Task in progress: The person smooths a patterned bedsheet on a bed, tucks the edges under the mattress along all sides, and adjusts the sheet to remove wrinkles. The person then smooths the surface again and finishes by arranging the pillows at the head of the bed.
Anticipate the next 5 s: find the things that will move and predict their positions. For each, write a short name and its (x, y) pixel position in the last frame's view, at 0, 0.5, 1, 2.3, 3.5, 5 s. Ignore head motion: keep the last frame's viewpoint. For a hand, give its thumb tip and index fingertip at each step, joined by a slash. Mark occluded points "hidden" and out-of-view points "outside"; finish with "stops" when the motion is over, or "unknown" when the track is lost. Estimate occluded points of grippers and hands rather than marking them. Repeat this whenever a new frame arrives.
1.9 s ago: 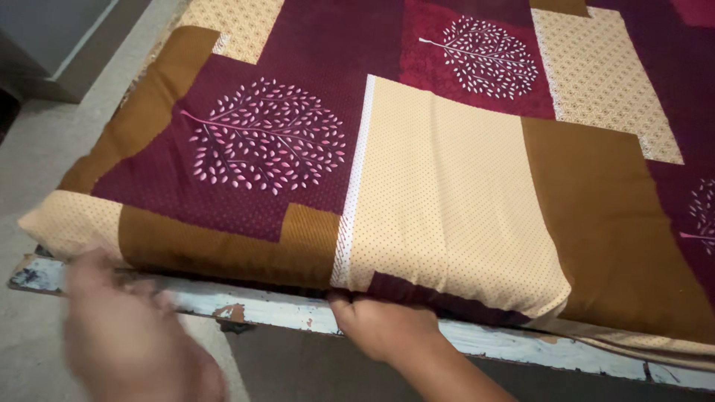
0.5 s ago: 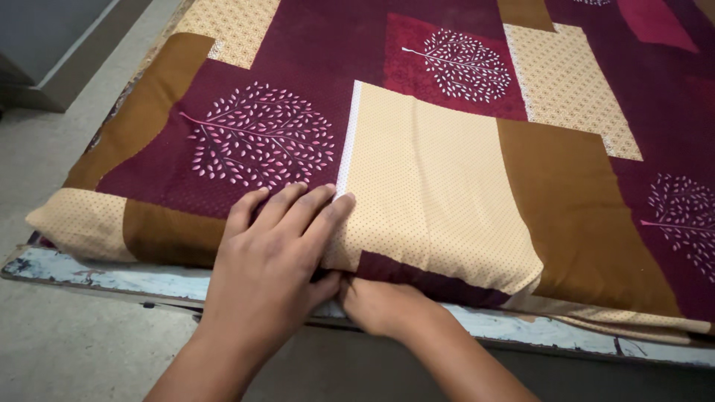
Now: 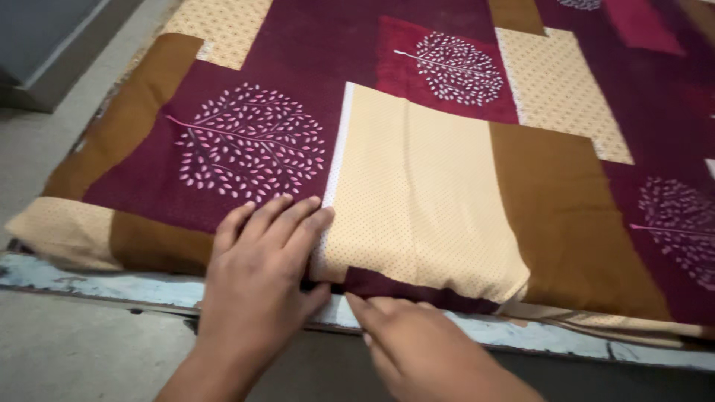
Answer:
maroon patchwork bedsheet: (391, 156) (397, 153) (394, 153) (334, 131) (471, 147) (694, 188)
left hand: (325, 286)/(326, 210) (330, 288)/(334, 215) (332, 290)/(330, 215) (44, 199)/(73, 179) (491, 299)/(477, 287) outside/(649, 337)
right hand: (373, 335)/(346, 300) (377, 263)/(351, 243) (356, 297)/(348, 229) (219, 257)/(221, 202) (506, 317)/(506, 258) outside/(713, 337)

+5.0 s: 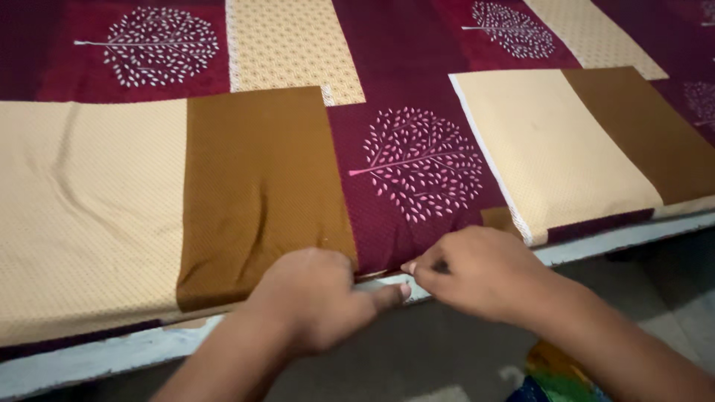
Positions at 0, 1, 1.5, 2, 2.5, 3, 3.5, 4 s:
maroon patchwork bedsheet: (346, 140) (321, 115) (330, 118) (347, 125) (336, 98) (324, 105) (346, 118) (402, 118)
left hand: (402, 295)/(335, 303) (292, 299)/(242, 276) (220, 252)/(178, 299) (292, 233)/(305, 226) (295, 226)/(299, 230) (261, 192)/(168, 152) (346, 242)/(284, 197) (384, 241)/(335, 196)
right hand: (413, 276)/(419, 279) (441, 313)/(427, 280) (424, 316)/(413, 288) (430, 330)/(417, 302) (433, 327)/(409, 287) (436, 320)/(413, 295) (441, 317)/(419, 294) (434, 328)/(411, 303)

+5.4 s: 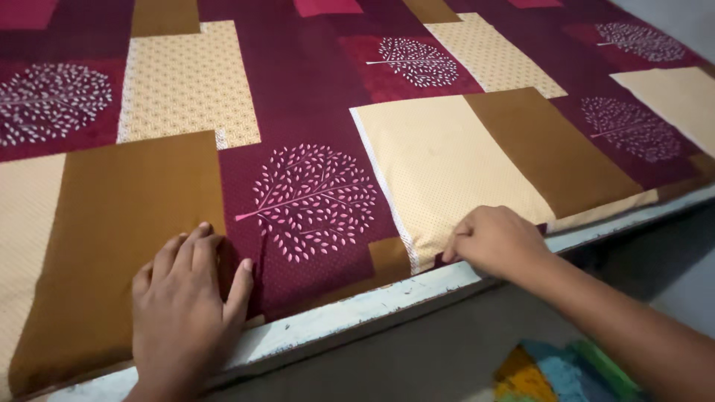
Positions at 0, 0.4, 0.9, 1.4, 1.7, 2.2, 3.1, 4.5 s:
maroon patchwork bedsheet: (324, 151) (321, 149) (351, 145) (374, 140) (379, 141) (417, 130) (408, 124) (402, 144)
left hand: (248, 264)/(215, 237) (239, 271)/(208, 244) (447, 272)/(395, 205) (433, 285)/(376, 213) (417, 293)/(359, 221) (397, 301)/(352, 224) (452, 252)/(443, 234) (513, 307)/(476, 243)
right hand: (463, 244)/(454, 255) (475, 242)/(469, 255) (437, 245)/(434, 257) (463, 244)/(455, 260) (483, 242)/(471, 257) (502, 244)/(485, 257) (490, 275)/(476, 273) (549, 250)/(533, 229)

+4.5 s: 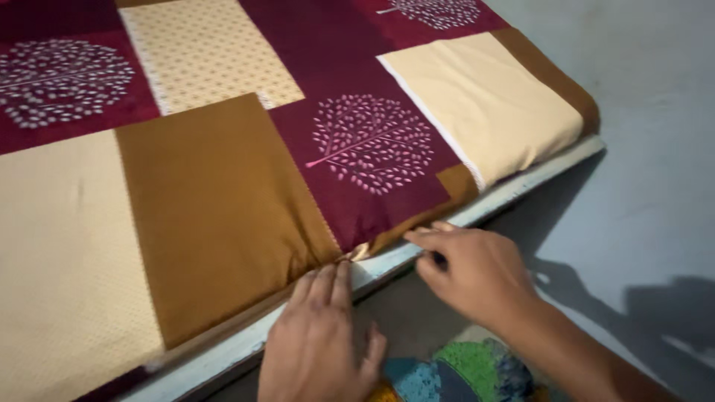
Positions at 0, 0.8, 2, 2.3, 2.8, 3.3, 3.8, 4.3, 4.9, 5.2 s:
maroon patchwork bedsheet: (240, 151) (276, 154) (267, 149) (276, 151) (334, 138) (285, 156) (267, 148) (312, 146) (320, 168) (285, 171)
left hand: (374, 325)/(339, 256) (378, 261)/(337, 264) (411, 313)/(398, 299) (385, 288)/(376, 274) (384, 276)/(385, 279) (387, 317)/(369, 296) (431, 311)/(421, 298) (446, 293)/(410, 278) (453, 258)/(423, 271) (458, 294)/(433, 259)
right hand: (417, 254)/(405, 231) (416, 253)/(414, 253) (407, 267)/(408, 269) (405, 269)/(412, 267) (417, 275)/(410, 274) (458, 269)/(443, 268) (463, 263)/(454, 265) (473, 265)/(448, 252) (490, 242)/(497, 247) (488, 257)/(487, 253)

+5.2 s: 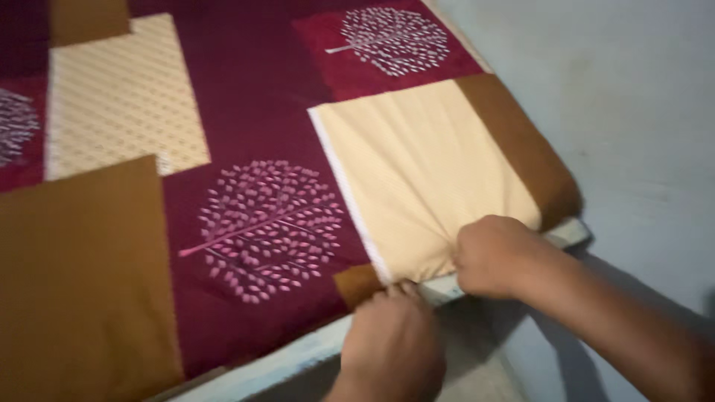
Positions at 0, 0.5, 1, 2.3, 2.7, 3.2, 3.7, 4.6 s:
maroon patchwork bedsheet: (246, 173) (223, 165) (226, 161) (175, 152) (166, 131) (68, 110) (48, 98) (99, 84)
left hand: (429, 316)/(406, 274) (330, 217)/(278, 170) (517, 238)/(506, 162) (272, 187)/(253, 151) (153, 132)/(116, 85) (175, 123)/(161, 80) (232, 95)/(256, 90) (279, 113)/(287, 119)
right hand: (467, 275)/(469, 270) (469, 281)/(489, 294) (510, 196)/(510, 175) (398, 172)/(385, 161) (341, 141)/(360, 101) (248, 170)/(270, 122) (170, 180)/(201, 141) (217, 162)/(219, 124)

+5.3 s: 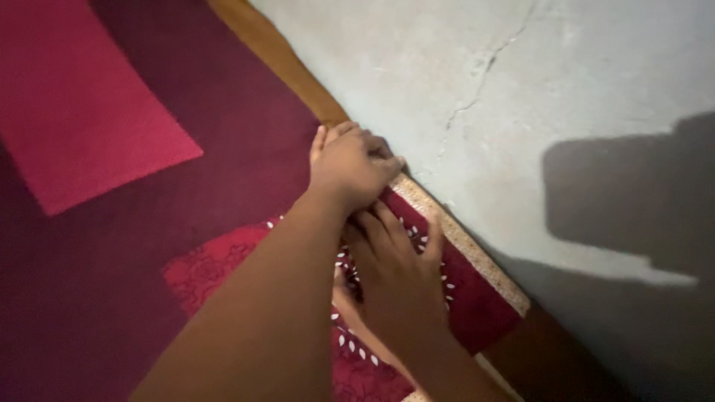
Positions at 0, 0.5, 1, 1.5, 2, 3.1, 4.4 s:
maroon patchwork bedsheet: (190, 212) (150, 240) (221, 202) (237, 190) (242, 193) (210, 202) (126, 172)
left hand: (398, 163)/(387, 167) (378, 169)/(372, 165) (365, 180)/(373, 156) (387, 192)/(384, 184) (388, 189)/(374, 175) (387, 184)/(378, 177) (379, 175)/(374, 176)
right hand: (341, 271)/(349, 219) (431, 249)/(424, 216) (430, 247)/(421, 215) (423, 243)/(416, 213) (424, 251)/(416, 217) (426, 254)/(414, 221) (337, 168)/(327, 123)

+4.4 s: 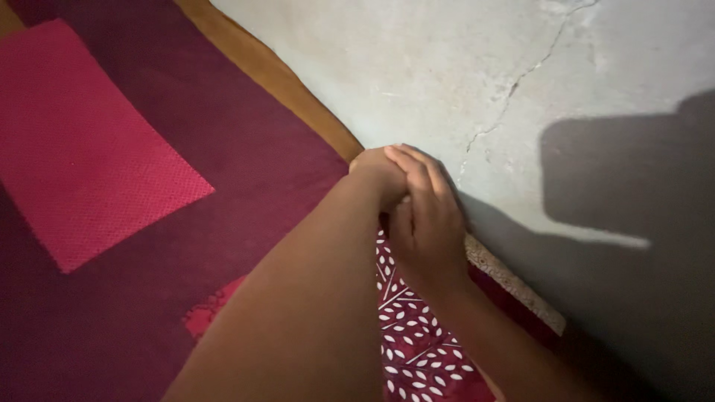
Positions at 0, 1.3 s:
maroon patchwork bedsheet: (184, 207) (218, 185)
left hand: (419, 193)/(410, 194) (401, 164)/(394, 174)
right hand: (406, 194)/(392, 150) (376, 206)/(398, 137)

